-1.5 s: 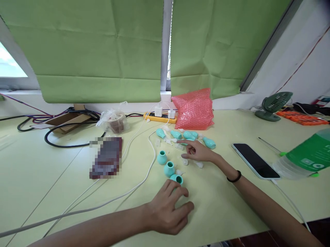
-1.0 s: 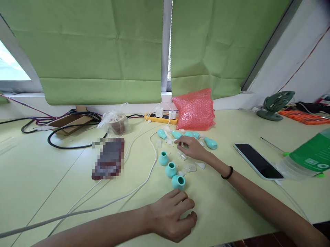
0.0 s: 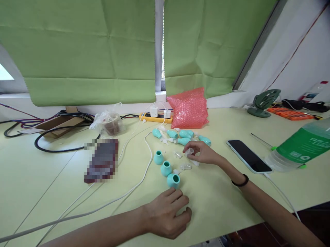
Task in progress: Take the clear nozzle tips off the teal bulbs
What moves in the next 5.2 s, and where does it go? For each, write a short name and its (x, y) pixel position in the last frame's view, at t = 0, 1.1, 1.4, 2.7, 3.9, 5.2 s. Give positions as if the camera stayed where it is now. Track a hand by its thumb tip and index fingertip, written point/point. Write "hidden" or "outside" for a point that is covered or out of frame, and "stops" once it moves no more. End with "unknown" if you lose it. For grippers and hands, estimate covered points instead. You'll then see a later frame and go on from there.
teal bulb: (184, 141) (184, 141) (185, 137) (193, 138) (173, 160) (175, 164)
clear nozzle tip: hidden hidden (194, 141) (180, 129) (187, 149) (186, 153)
left hand: (187, 218)/(189, 214) (186, 217)/(187, 213) (185, 203)/(191, 195) (174, 132)/(165, 122) (188, 143)/(189, 152) (188, 145)/(189, 151)
right hand: (188, 156)/(185, 154) (187, 143)/(187, 137) (199, 137)/(200, 130) (200, 136)/(193, 136) (186, 155)/(185, 158) (189, 156)/(188, 157)

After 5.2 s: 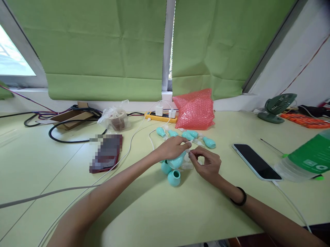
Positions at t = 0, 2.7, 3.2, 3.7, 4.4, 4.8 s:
teal bulb: (176, 161) (174, 157) (175, 159) (172, 155) (174, 157) (170, 153)
left hand: (191, 143)/(192, 150) (185, 143)/(186, 150) (186, 144)/(186, 151) (185, 140)/(181, 149) (190, 143)/(185, 151) (188, 145)/(175, 150)

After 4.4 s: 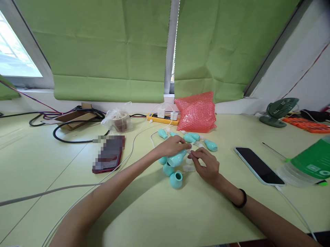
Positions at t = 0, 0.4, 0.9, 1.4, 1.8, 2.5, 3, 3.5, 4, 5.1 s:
teal bulb: (176, 159) (173, 155) (174, 141) (184, 157) (181, 151) (180, 151) (188, 160) (191, 159) (187, 158) (178, 145)
clear nozzle tip: (189, 150) (187, 151) (182, 139) (194, 158) (190, 153) (188, 153) (195, 161) (197, 160) (196, 160) (196, 155)
left hand: (192, 145)/(187, 153) (191, 147)/(177, 152) (182, 147)/(171, 146) (182, 158)/(180, 157) (180, 152)/(179, 152) (184, 159)/(179, 153) (186, 160)/(187, 159) (189, 158)/(190, 158) (196, 168)/(186, 161) (193, 153)/(187, 153)
right hand: (193, 156)/(190, 155) (191, 159)/(189, 158) (184, 160)/(182, 160) (190, 160)/(192, 159) (200, 145)/(200, 163) (187, 160)/(189, 152) (195, 152)/(200, 164) (197, 150)/(201, 164) (196, 152)/(202, 165) (191, 153)/(203, 162)

